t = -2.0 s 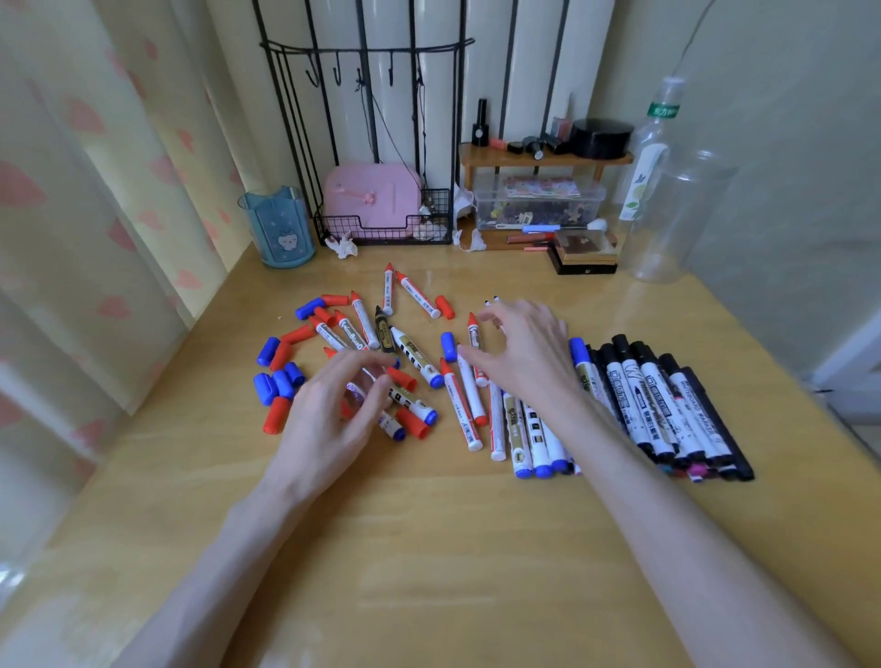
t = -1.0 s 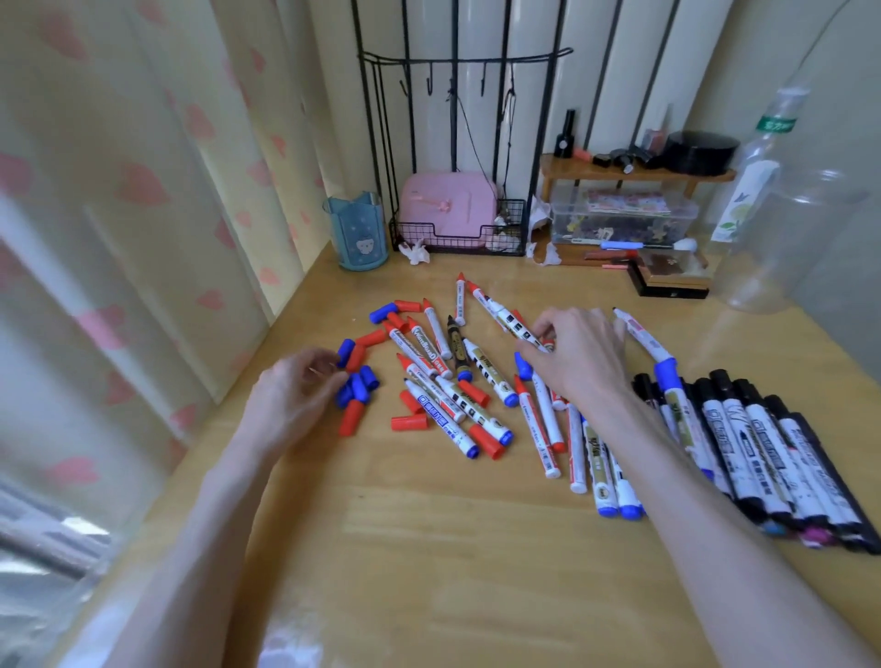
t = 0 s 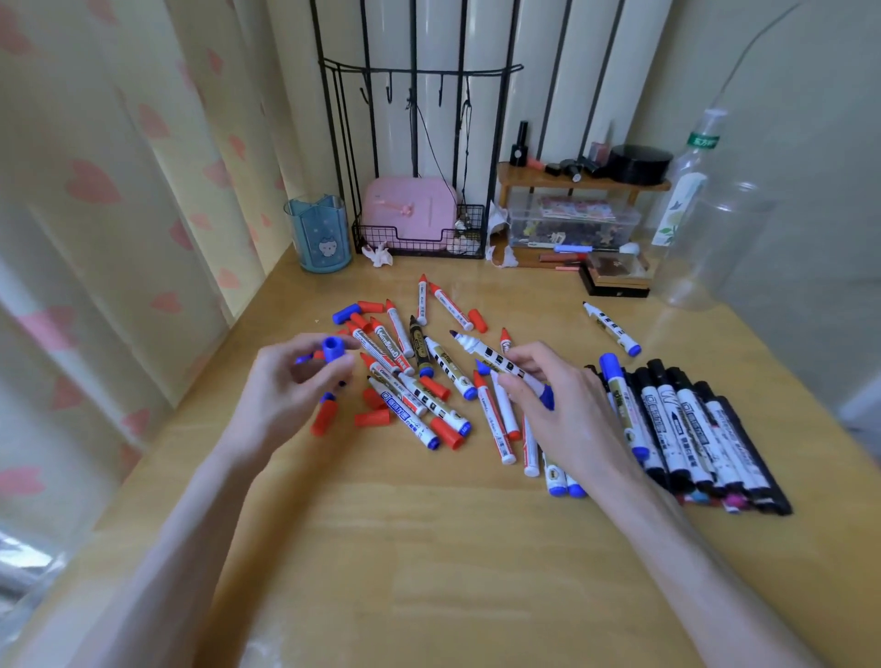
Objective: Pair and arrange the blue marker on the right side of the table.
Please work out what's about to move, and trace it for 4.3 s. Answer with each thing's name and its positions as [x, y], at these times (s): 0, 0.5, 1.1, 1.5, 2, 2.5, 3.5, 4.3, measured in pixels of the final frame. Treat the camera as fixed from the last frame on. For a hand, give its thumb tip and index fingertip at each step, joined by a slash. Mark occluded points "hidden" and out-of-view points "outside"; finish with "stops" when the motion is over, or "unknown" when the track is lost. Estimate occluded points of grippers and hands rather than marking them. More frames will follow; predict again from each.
white marker with black block lettering and blue end: [502, 368] [494, 399] [480, 412] [499, 430] hidden hidden [580, 417] [580, 417]
blue marker cap: [333, 350] [427, 407] [433, 410] [438, 407] hidden hidden [569, 382] [569, 382]
white marker with gold label and blue end: [449, 366] [449, 366] [449, 366] [449, 366] [449, 366] [449, 366] [438, 325] [509, 391]
blue marker cap: [322, 387] [322, 387] [322, 387] [322, 387] [322, 387] [322, 387] [322, 385] [386, 376]
left hand: [354, 360]/[357, 352] [444, 421]/[440, 425] [447, 413]/[446, 413] [450, 412]/[449, 405] [457, 422]/[463, 396] [450, 412]/[457, 390] [307, 385]/[333, 366] [397, 385]/[385, 377]
right hand: [504, 375]/[505, 361] [520, 404]/[500, 383] [509, 420]/[484, 388] [479, 430]/[491, 421] [547, 416]/[580, 438] [523, 398]/[545, 395] [438, 337]/[456, 340] [511, 401]/[514, 391]

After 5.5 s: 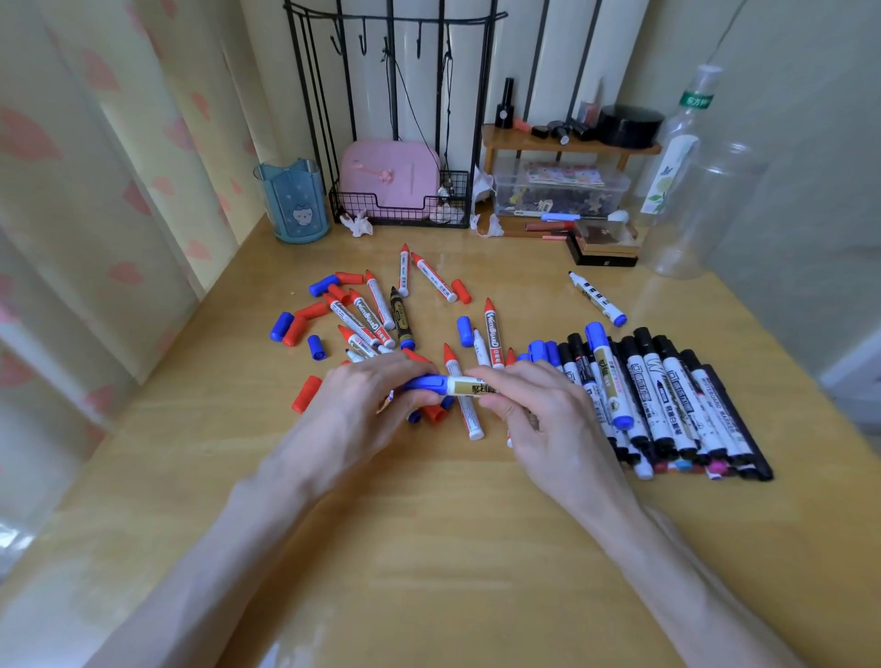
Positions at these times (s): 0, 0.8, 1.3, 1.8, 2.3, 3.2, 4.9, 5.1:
white marker with gold label and blue end: [472, 387] [495, 403] [551, 401] stops
blue marker cap: [425, 384] [458, 360] [541, 348] stops
black and gold marker: [401, 317] [401, 317] [401, 317] [401, 317] [398, 305] [469, 336] [477, 379] [472, 385]
blue marker cap: [281, 326] [281, 326] [281, 326] [281, 326] [280, 324] [389, 343] [429, 379] [419, 389]
left hand: [436, 387]/[438, 381] [435, 381]/[430, 338] [444, 392]/[451, 374] [386, 357]/[394, 345] [272, 338]/[267, 317] [381, 354]/[389, 342] [436, 381]/[443, 378] [445, 388]/[439, 395]
right hand: [489, 394]/[471, 363] [478, 402]/[492, 405] [567, 378]/[582, 367] [435, 350]/[446, 326] [390, 312]/[410, 308] [483, 346]/[469, 330] [500, 389]/[478, 360] [489, 389]/[470, 362]

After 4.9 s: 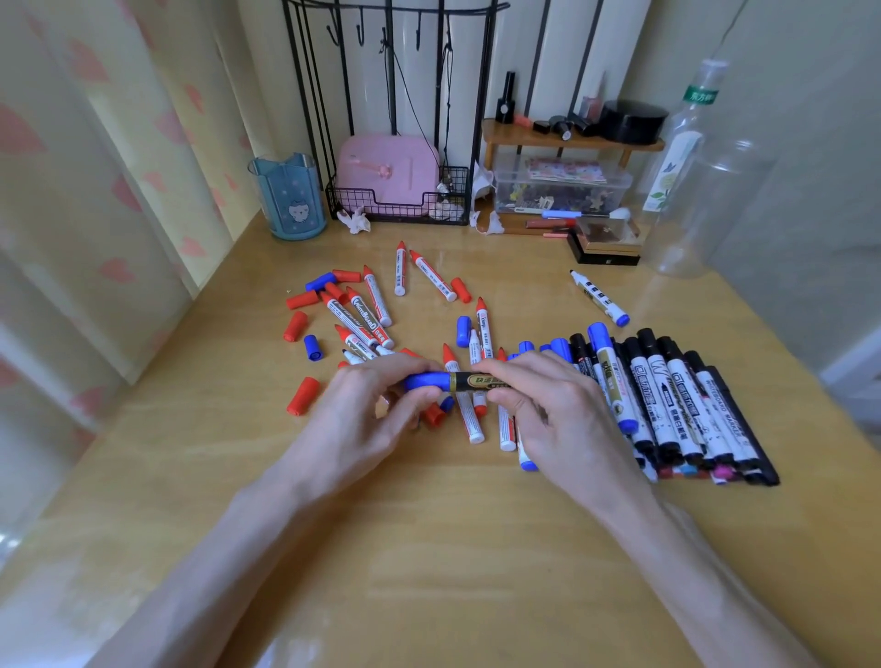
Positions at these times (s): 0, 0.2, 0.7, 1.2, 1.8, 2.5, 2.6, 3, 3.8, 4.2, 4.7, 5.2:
black and gold marker: [478, 381] [473, 388] [482, 383] [583, 364] [549, 410] [549, 410] [549, 410] [549, 410] hidden hidden hidden hidden
blue marker cap: [428, 381] [418, 392] [428, 387] [551, 324] [542, 352] [542, 352] [542, 352] [542, 352] hidden hidden hidden hidden
white marker with black block lettering and blue end: [600, 298] [600, 298] [600, 298] [600, 298] [600, 298] [604, 293] [599, 294] [566, 264] [479, 373] [468, 391] [455, 405] [452, 406]
blue marker cap: [464, 331] [464, 331] [464, 331] [464, 331] [464, 331] [466, 322] [465, 319] [439, 316] [399, 383] [406, 395] [405, 403] [404, 403]
left hand: [436, 385]/[443, 381] [446, 392]/[439, 398] [438, 395]/[437, 403] [422, 381]/[432, 383] [424, 380]/[434, 379] [479, 324]/[449, 307] [472, 322]/[448, 313] [447, 322]/[441, 316] [403, 397]/[396, 387] [413, 412]/[405, 396] [413, 409]/[419, 400] [411, 406]/[412, 400]
right hand: [502, 392]/[479, 363] [490, 393]/[471, 365] [506, 389]/[483, 366] [574, 364]/[586, 361] [534, 366]/[551, 343] [573, 293]/[592, 262] [585, 301]/[602, 280] [566, 281]/[571, 272] [502, 379]/[487, 359] [484, 394]/[466, 371] [474, 411]/[453, 380] [481, 411]/[455, 379]

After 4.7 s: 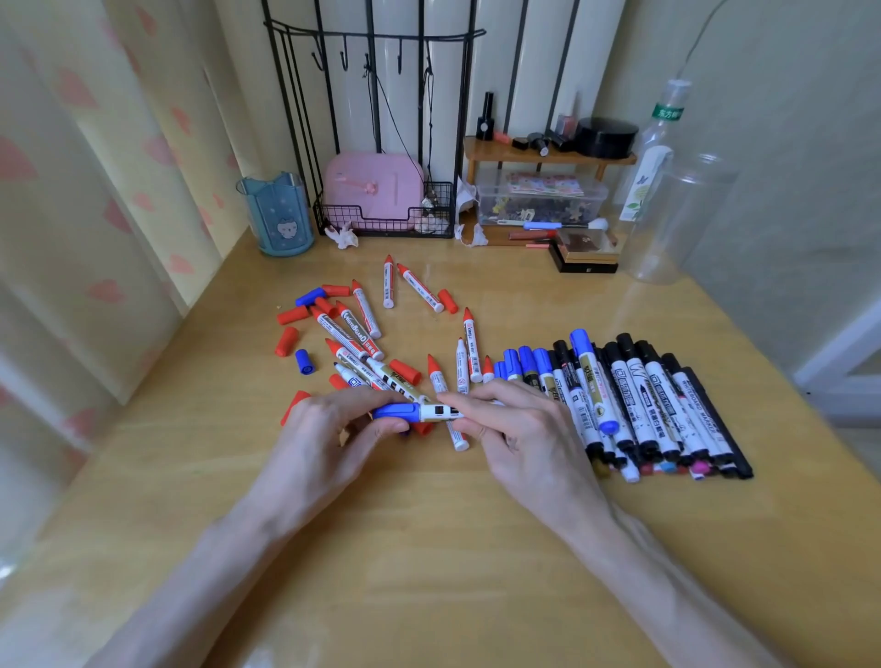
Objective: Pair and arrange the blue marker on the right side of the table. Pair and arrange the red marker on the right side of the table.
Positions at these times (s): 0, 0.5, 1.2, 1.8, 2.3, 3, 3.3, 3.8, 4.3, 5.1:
white marker with black block lettering and blue end: [445, 412] [442, 414] [528, 379] [552, 389] [553, 403] stops
blue marker cap: [396, 412] [395, 412] [495, 334] [539, 351] stops
white marker with gold label and black lettering: [408, 393] [408, 393] [408, 393] [408, 393] [408, 393] [398, 347] [412, 323] [451, 335] [457, 388] [451, 399]
blue marker cap: [310, 296] [310, 296] [310, 296] [310, 296] [310, 296] [311, 296] [314, 293] [362, 349] [381, 392] [395, 403]
left hand: [404, 417]/[410, 409] [402, 415]/[403, 409] [408, 412]/[415, 379] [366, 375]/[386, 368] [275, 344]/[295, 338] [303, 298]/[292, 285] [316, 293]/[304, 292] [365, 361]/[366, 354] [389, 406]/[386, 395] [401, 410]/[407, 399]
right hand: [463, 417]/[442, 389] [469, 417]/[443, 387] [513, 380]/[526, 379] [540, 385]/[554, 367] [426, 395]/[434, 372] [403, 350]/[420, 355] [419, 328]/[432, 334] [471, 348]/[463, 341] [500, 404]/[475, 371] [481, 402]/[458, 378]

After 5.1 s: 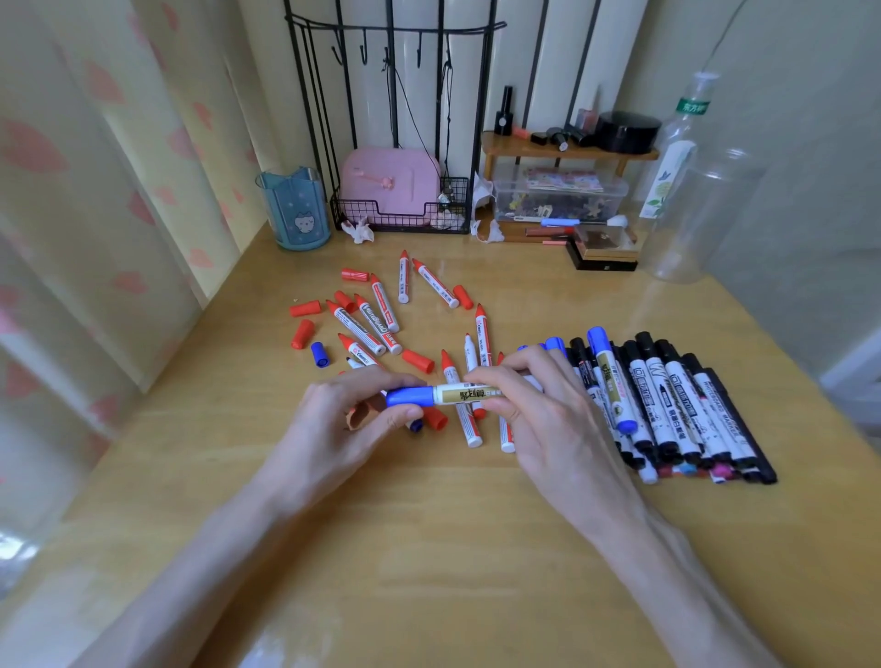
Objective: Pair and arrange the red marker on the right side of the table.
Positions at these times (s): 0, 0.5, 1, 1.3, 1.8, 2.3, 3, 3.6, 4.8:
white marker with gold label and black lettering: [467, 394] [460, 403] [458, 402] [473, 400] [549, 368] [567, 384] [588, 404] hidden hidden
blue marker cap: [410, 397] [409, 402] [412, 399] [421, 386] [509, 316] [602, 341] [572, 355] hidden hidden
slim white marker with blue lettering: hidden hidden hidden hidden hidden hidden [382, 392] [432, 368] [477, 366]
short dark blue marker cap: [319, 354] [319, 354] [319, 354] [319, 354] [319, 354] [319, 354] [319, 354] [301, 346] [383, 371]
left hand: [416, 404]/[422, 393] [415, 403]/[419, 402] [416, 399]/[424, 397] [426, 392]/[431, 377] [433, 382]/[426, 328] [426, 387]/[430, 347] [284, 371]/[318, 347] [301, 356]/[307, 341] [388, 380]/[376, 373]
right hand: [497, 398]/[474, 374] [511, 413]/[470, 379] [502, 413]/[469, 381] [469, 402]/[484, 391] [530, 354]/[539, 345] [580, 357]/[604, 331] [390, 420]/[411, 409] [456, 380]/[471, 380] [541, 373]/[519, 358]

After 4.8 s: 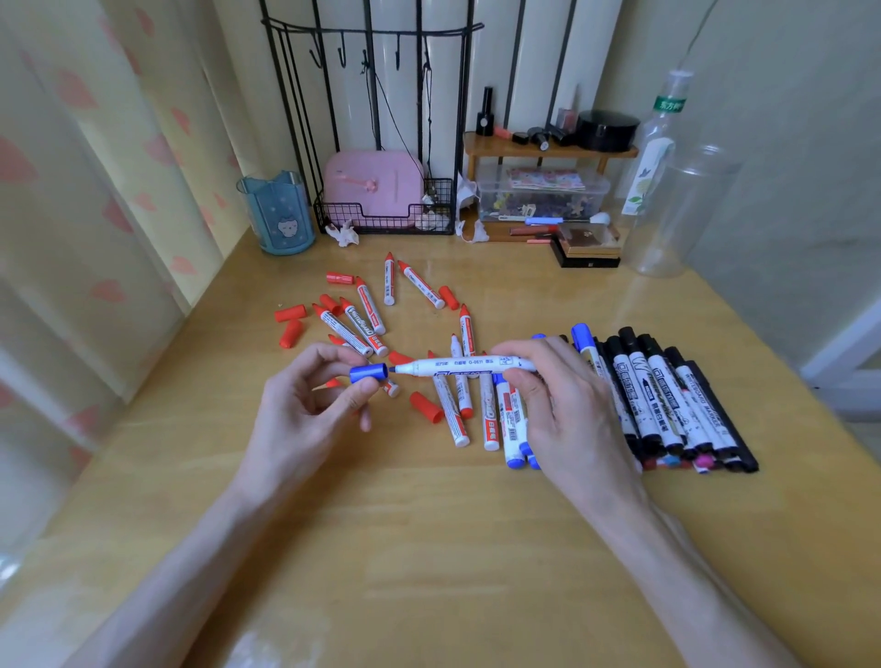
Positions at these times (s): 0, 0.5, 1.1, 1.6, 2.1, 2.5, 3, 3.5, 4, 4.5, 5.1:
slim white marker with blue lettering: [461, 365] [442, 391] [441, 396] [432, 395] [439, 394] [441, 389] [545, 344] [582, 370] [600, 383] hidden hidden
short dark blue marker cap: [368, 373] [378, 391] [382, 392] [371, 385] [376, 378] [379, 374] [504, 297] [574, 335] stops
red marker cap: [291, 407] [291, 407] [291, 407] [291, 407] [250, 402] [224, 398] [379, 357] [383, 362] [368, 372] [377, 379] [392, 392]
white marker with red tip: [449, 402] [449, 402] [449, 402] [449, 402] [449, 402] [449, 402] [449, 402] [449, 402] [443, 397] [486, 363] [462, 379]
left hand: [373, 383]/[360, 376] [385, 392]/[388, 388] [387, 391]/[389, 390] [377, 387]/[384, 384] [204, 396]/[175, 361] [239, 396]/[222, 389] [384, 359]/[380, 357] [387, 370]/[385, 360] [382, 378]/[371, 374] [394, 387]/[391, 379] [405, 400]/[404, 388]
right hand: [525, 371]/[502, 357] [485, 390]/[470, 372] [510, 411]/[479, 383] [468, 405]/[457, 379] [454, 408]/[458, 389] [456, 405]/[458, 386] [548, 352]/[552, 350] [573, 373]/[588, 357] [435, 428]/[476, 429] [534, 362]/[519, 352] [501, 373]/[488, 361]

